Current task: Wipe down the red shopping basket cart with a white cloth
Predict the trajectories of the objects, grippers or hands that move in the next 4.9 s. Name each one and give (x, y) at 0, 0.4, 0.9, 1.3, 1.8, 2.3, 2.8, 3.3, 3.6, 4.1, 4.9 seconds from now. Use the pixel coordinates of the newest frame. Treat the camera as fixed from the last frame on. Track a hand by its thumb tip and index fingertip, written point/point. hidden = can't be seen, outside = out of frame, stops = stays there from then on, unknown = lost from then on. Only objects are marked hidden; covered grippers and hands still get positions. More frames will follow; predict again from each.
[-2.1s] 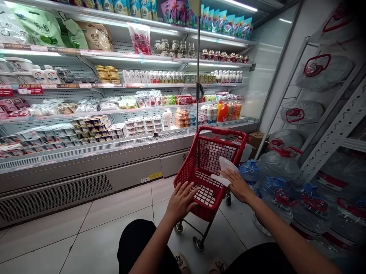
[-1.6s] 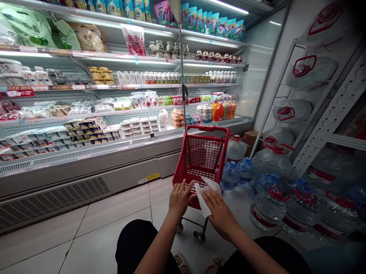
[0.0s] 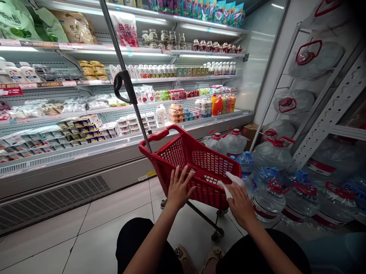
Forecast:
red shopping basket cart: (194, 169) (194, 167) (202, 169) (211, 170) (212, 172) (208, 171) (204, 165) (197, 164) (194, 160) (196, 164) (202, 164)
white cloth: (233, 184) (222, 184) (219, 177) (204, 173) (237, 177) (225, 179) (215, 177) (234, 180) (211, 181) (211, 204) (209, 209)
left hand: (193, 185)/(194, 170) (195, 186)/(196, 169) (196, 179)/(194, 169) (197, 182)/(198, 168) (201, 184)/(202, 169) (197, 183)/(199, 168) (206, 187)/(207, 172) (193, 176)/(194, 162) (208, 185)/(206, 171) (202, 182)/(196, 171) (203, 195)/(200, 178)
right hand: (231, 196)/(224, 180) (219, 195)/(212, 178) (214, 186)/(211, 169) (193, 184)/(188, 168) (230, 185)/(224, 171) (224, 186)/(218, 174) (208, 184)/(205, 170) (228, 187)/(223, 173) (212, 187)/(208, 172) (216, 215)/(202, 199) (212, 213)/(201, 200)

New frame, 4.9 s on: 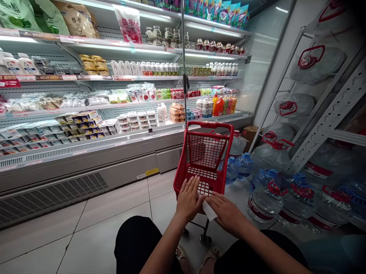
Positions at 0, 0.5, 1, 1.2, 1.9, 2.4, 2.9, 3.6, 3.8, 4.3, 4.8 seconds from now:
red shopping basket cart: (204, 164) (210, 163) (217, 173) (220, 171) (213, 175) (210, 169) (210, 171) (212, 168) (209, 164) (208, 160) (208, 160)
white cloth: (210, 209) (201, 197) (236, 169) (228, 178) (252, 173) (221, 178) (256, 162) (243, 159) (236, 159) (208, 176) (227, 160)
left hand: (205, 195)/(202, 178) (197, 191)/(195, 175) (192, 184)/(186, 173) (211, 195)/(205, 180) (187, 184)/(187, 172) (206, 193)/(203, 176) (209, 191)/(207, 174) (191, 189)/(190, 177) (192, 191)/(189, 177) (191, 194)/(191, 177) (201, 196)/(203, 178)
right hand: (213, 213)/(202, 200) (201, 215)/(190, 199) (237, 182)/(227, 170) (220, 192)/(212, 178) (249, 185)/(239, 170) (214, 192)/(205, 177) (251, 174)/(242, 160) (241, 173)/(230, 160) (230, 172)/(223, 160) (211, 188)/(199, 176) (225, 172)/(217, 161)

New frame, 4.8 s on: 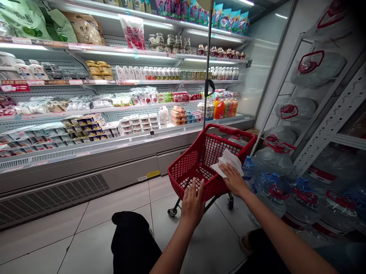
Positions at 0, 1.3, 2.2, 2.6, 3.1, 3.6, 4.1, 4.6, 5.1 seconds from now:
red shopping basket cart: (208, 164) (209, 171) (203, 163) (201, 163) (203, 165) (208, 169) (212, 174) (214, 174) (210, 174)
white cloth: (228, 164) (230, 166) (229, 182) (223, 201) (234, 193) (246, 195) (226, 186) (215, 186) (204, 186)
left hand: (202, 199)/(203, 181) (193, 198)/(194, 184) (208, 195)/(201, 181) (207, 203)/(205, 185) (212, 193)/(211, 177) (190, 171)/(192, 162) (193, 175)/(197, 163) (193, 179)/(196, 168) (185, 178)/(188, 165)
right hand: (225, 176)/(218, 164) (228, 175)/(221, 166) (226, 194)/(224, 180) (212, 211)/(206, 193) (226, 205)/(224, 187) (241, 202)/(234, 185) (218, 189)/(212, 175) (186, 180)/(185, 166) (201, 189)/(196, 175)

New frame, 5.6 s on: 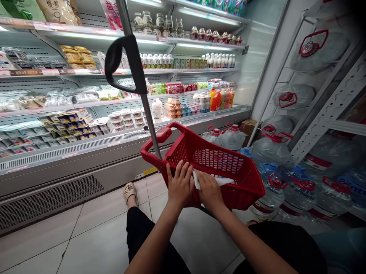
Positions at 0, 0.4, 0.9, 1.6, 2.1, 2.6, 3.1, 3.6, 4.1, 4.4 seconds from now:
red shopping basket cart: (203, 167) (198, 167) (200, 164) (205, 164) (207, 162) (203, 162) (208, 168) (213, 171) (209, 169) (205, 168)
white cloth: (209, 180) (210, 189) (208, 187) (218, 213) (209, 212) (201, 209) (217, 177) (228, 178) (221, 176) (254, 153)
left hand: (192, 177)/(194, 166) (180, 170)/(184, 159) (197, 174)/(197, 162) (199, 176)/(201, 165) (206, 191)/(204, 176) (195, 195)/(192, 177) (190, 190)/(186, 177) (180, 190)/(183, 176) (184, 191)/(186, 179) (184, 190)/(188, 179)
right hand: (199, 183)/(195, 171) (213, 195)/(204, 176) (205, 190)/(199, 171) (227, 216)/(209, 197) (215, 212)/(201, 196) (208, 207)/(194, 201) (232, 184)/(216, 172) (246, 186)/(228, 172) (237, 198)/(220, 180) (262, 177)/(247, 158)

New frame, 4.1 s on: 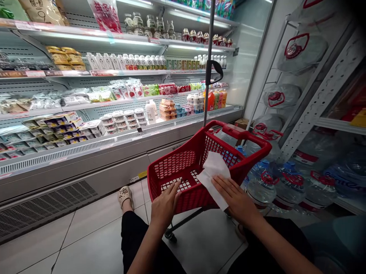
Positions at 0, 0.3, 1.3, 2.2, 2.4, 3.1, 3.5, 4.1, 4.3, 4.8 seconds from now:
red shopping basket cart: (203, 169) (199, 168) (198, 165) (192, 161) (193, 162) (194, 161) (194, 157) (191, 157) (190, 157) (191, 161)
white cloth: (214, 176) (246, 152) (224, 158) (199, 169) (195, 179) (211, 164) (212, 187) (225, 173) (217, 184) (230, 180)
left hand: (179, 192)/(181, 180) (179, 192)/(182, 180) (182, 187)/(181, 175) (181, 191)/(176, 175) (186, 194)/(181, 177) (184, 190)/(180, 179) (198, 195)/(198, 185) (207, 192)/(204, 173) (206, 186)/(207, 169) (193, 180)/(193, 164)
right hand: (230, 196)/(213, 180) (254, 175)/(239, 157) (220, 166)/(213, 157) (199, 179)/(192, 168) (196, 192)/(186, 180) (211, 177)/(204, 167) (207, 203)/(201, 184) (223, 190)/(220, 174) (210, 199)/(209, 182) (233, 191)/(230, 176)

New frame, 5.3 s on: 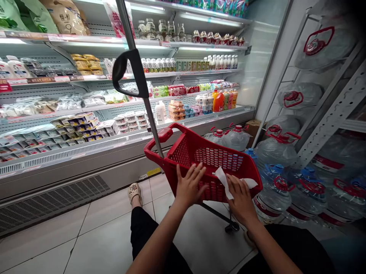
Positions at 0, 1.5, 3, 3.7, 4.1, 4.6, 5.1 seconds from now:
red shopping basket cart: (202, 165) (210, 167) (202, 160) (200, 159) (201, 163) (198, 166) (196, 165)
white cloth: (232, 183) (223, 173) (240, 178) (217, 200) (230, 195) (217, 208) (203, 189)
left hand: (207, 184)/(207, 167) (205, 177)/(200, 161) (200, 171)/(198, 157) (204, 175)/(198, 164) (199, 181)/(191, 169) (197, 192)/(192, 173) (208, 204)/(197, 179)
right hand: (228, 193)/(226, 176) (215, 180)/(215, 165) (233, 186)/(233, 170) (223, 220)/(208, 196) (237, 205)/(223, 188) (226, 215)/(206, 203) (209, 206)/(194, 190)

